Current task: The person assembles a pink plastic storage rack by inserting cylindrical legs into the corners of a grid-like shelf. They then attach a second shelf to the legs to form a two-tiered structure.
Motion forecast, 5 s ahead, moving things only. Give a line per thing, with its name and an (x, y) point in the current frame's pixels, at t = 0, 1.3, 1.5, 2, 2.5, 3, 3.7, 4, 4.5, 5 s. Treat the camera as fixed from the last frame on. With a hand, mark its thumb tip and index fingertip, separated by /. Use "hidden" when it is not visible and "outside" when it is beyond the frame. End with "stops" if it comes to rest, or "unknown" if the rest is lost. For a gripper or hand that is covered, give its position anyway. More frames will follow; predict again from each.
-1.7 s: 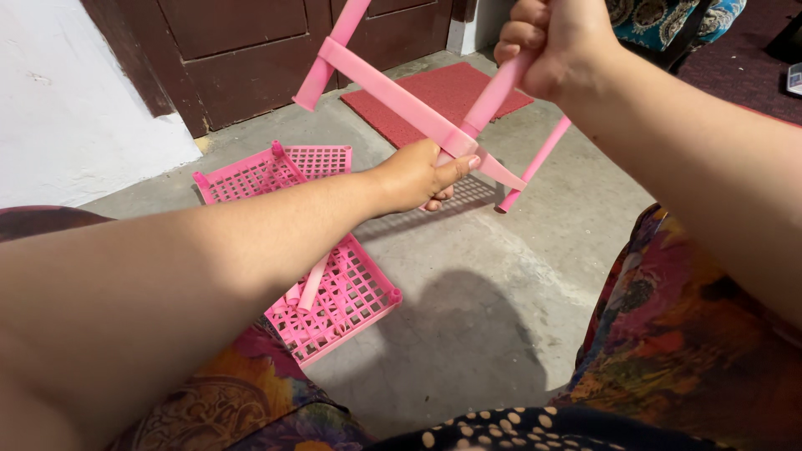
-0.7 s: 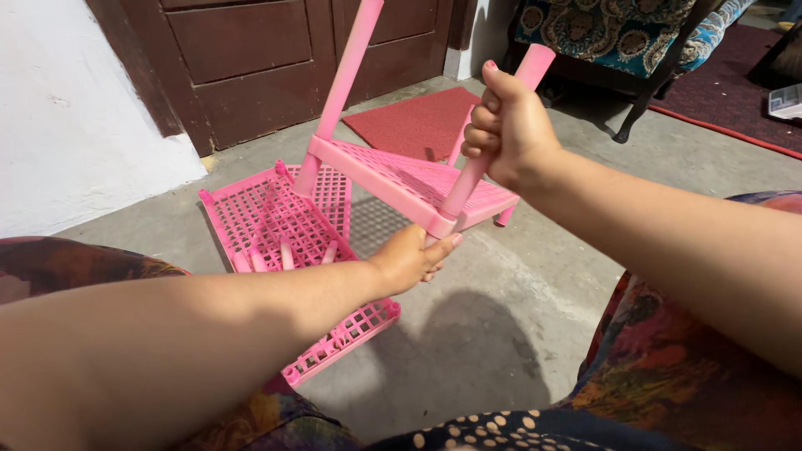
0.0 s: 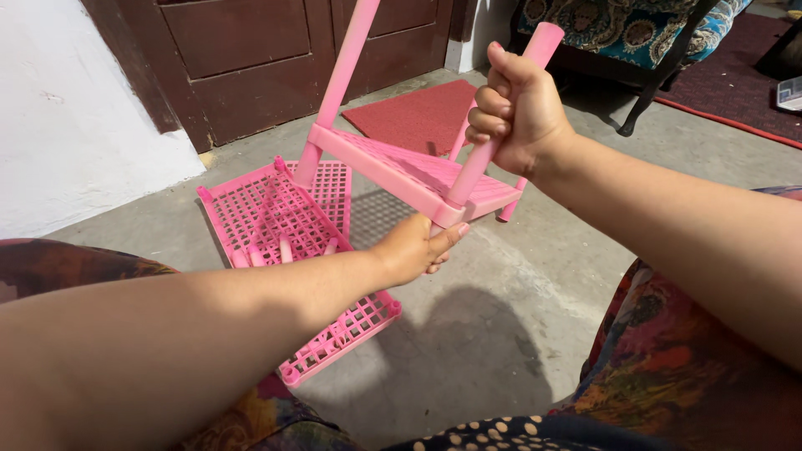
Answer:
pink plastic shelf with legs: (417, 173) (419, 166) (415, 157) (433, 147) (442, 138) (439, 113) (455, 110) (452, 108) stops
left hand: (464, 228)/(457, 241) (438, 185)/(433, 228) (428, 169)/(423, 212) (432, 173)/(414, 214) (431, 202)/(410, 211) (425, 213)/(400, 198) (453, 208)/(422, 196) (447, 213)/(412, 199) (449, 217)/(426, 202) (445, 219)/(416, 208)
right hand: (496, 44)/(518, 94) (556, 18)/(494, 60) (586, 8)/(566, 18) outside/(504, 13) (503, 48)/(473, 82) (501, 224)/(509, 231) (525, 225)/(543, 225) (521, 238)/(546, 236) (517, 236)/(539, 235) (517, 236)/(536, 239)

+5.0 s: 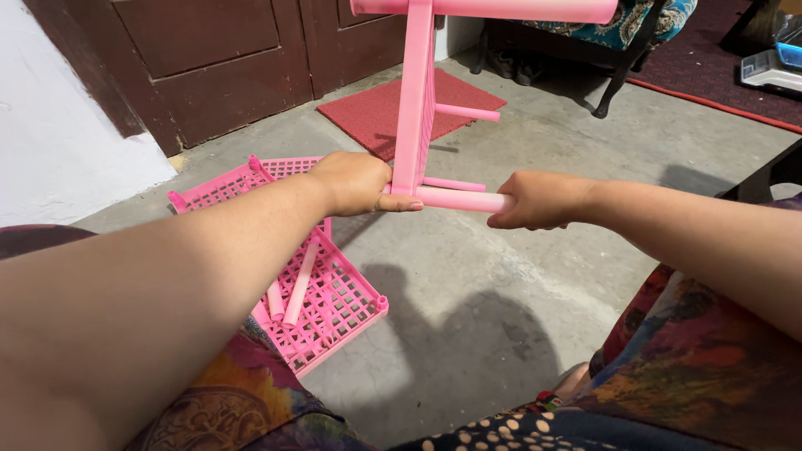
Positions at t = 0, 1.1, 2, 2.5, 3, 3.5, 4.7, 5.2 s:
pink plastic shelf with legs: (416, 100) (418, 107) (422, 85) (424, 82) (430, 91) (435, 90) stops
left hand: (420, 214)/(391, 204) (420, 213)/(396, 199) (435, 181)/(406, 175) (442, 179)/(409, 172) (442, 186)/(415, 178) (450, 185)/(411, 181) (451, 193)/(420, 184) (448, 197)/(421, 188)
right hand: (494, 227)/(513, 228) (486, 233)/(509, 234) (610, 98)/(555, 148) (591, 101)/(543, 151) (509, 140)/(515, 156) (455, 193)/(477, 187) (461, 200)/(476, 192) (461, 202)/(471, 192)

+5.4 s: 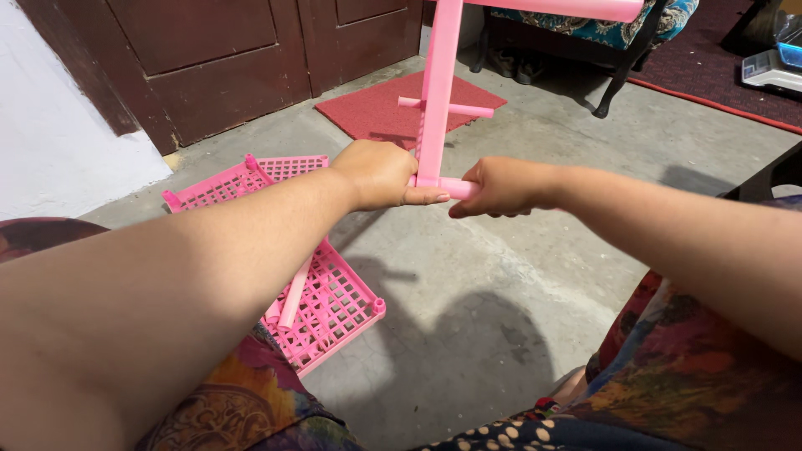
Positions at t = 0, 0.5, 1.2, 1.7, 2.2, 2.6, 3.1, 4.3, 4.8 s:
left hand: (444, 205)/(413, 196) (433, 174)/(401, 190) (313, 81)/(330, 125) (432, 165)/(408, 194) (430, 222)/(401, 209) (434, 218)/(406, 206) (433, 218)/(408, 201) (412, 139)/(400, 150) (415, 139)/(398, 151)
right hand: (455, 217)/(475, 215) (453, 214)/(473, 213) (467, 211)/(489, 210) (465, 222)/(490, 218) (470, 215)/(489, 212) (469, 207)/(478, 199) (472, 211)/(481, 205) (574, 92)/(527, 144) (518, 176)/(536, 194)

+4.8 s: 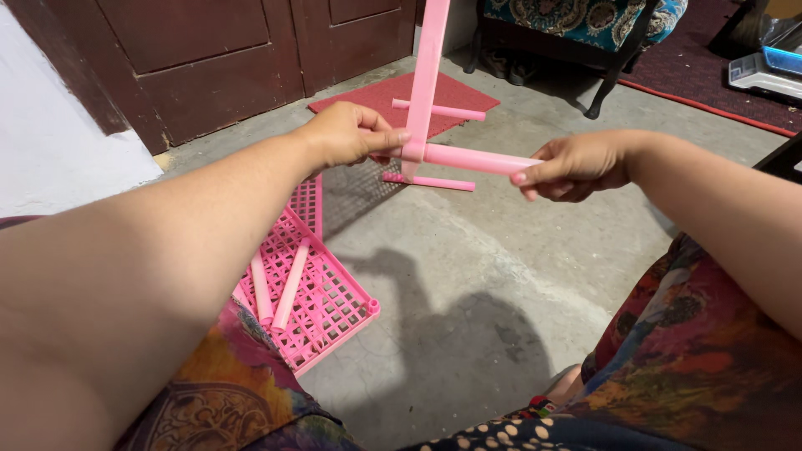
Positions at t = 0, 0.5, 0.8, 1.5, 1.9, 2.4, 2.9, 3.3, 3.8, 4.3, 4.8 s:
pink plastic shelf with legs: (425, 81) (420, 87) (410, 85) (434, 88) (433, 95) (436, 102) (426, 97) (426, 96) (423, 98) (398, 101) (365, 126)
left hand: (409, 141)/(392, 153) (410, 158)/(380, 171) (405, 157)/(374, 173) (426, 166)/(396, 175) (428, 186)/(394, 189) (428, 212)/(394, 208) (392, 204)/(384, 198) (390, 202)/(382, 194) (394, 209)/(387, 201) (443, 177)/(432, 199) (456, 152)/(462, 178)
right hand: (511, 177)/(528, 194) (522, 203)/(540, 198) (515, 187)/(537, 186) (446, 201)/(471, 187) (454, 202)/(477, 202) (472, 215)/(488, 213) (481, 214)/(504, 213) (482, 217)/(502, 214) (483, 217)/(498, 215) (452, 216)/(471, 199) (518, 47)/(512, 81)

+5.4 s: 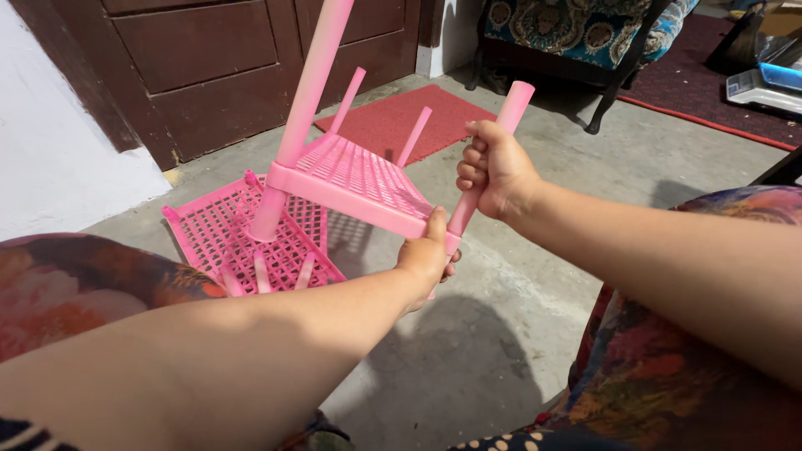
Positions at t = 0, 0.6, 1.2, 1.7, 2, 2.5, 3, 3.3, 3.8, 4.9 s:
pink plastic shelf with legs: (361, 182) (361, 198) (368, 207) (419, 210) (421, 209) (430, 212) (456, 197) (457, 202) (455, 203) (460, 197)
left hand: (442, 207)/(457, 243) (451, 226)/(464, 262) (458, 238)/(470, 270) (501, 349)/(457, 345) (494, 262)/(507, 332) (441, 232)/(453, 251) (490, 205)/(497, 216) (493, 218)/(496, 223) (485, 214)/(484, 223) (533, 226)/(523, 262)
right hand: (468, 124)/(493, 149) (469, 140)/(495, 160) (485, 128)/(510, 148) (540, 93)/(561, 115) (543, 96)/(563, 117) (560, 104)/(582, 109) (500, 76)/(519, 108) (501, 107)/(536, 129) (489, 104)/(522, 132) (533, 83)/(566, 107)

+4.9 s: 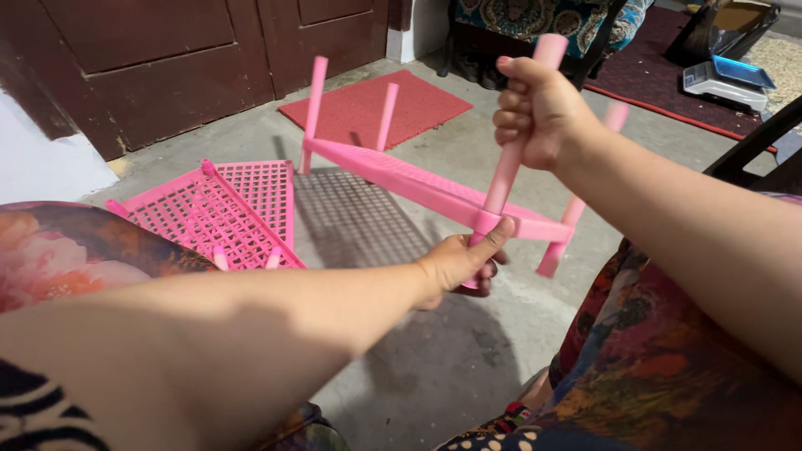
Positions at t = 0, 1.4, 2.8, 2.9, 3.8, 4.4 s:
pink plastic shelf with legs: (426, 185) (396, 169) (448, 185) (441, 177) (418, 196) (419, 191)
left hand: (501, 215)/(492, 253) (373, 153)/(381, 165) (241, 159)/(271, 193) (250, 143)/(265, 180) (471, 247)/(456, 253) (457, 249)/(447, 253)
right hand: (500, 62)/(534, 89) (577, 57)/(582, 76) (498, 173)/(485, 160) (498, 170)/(486, 156) (449, 57)/(469, 103) (448, 86)/(477, 120)

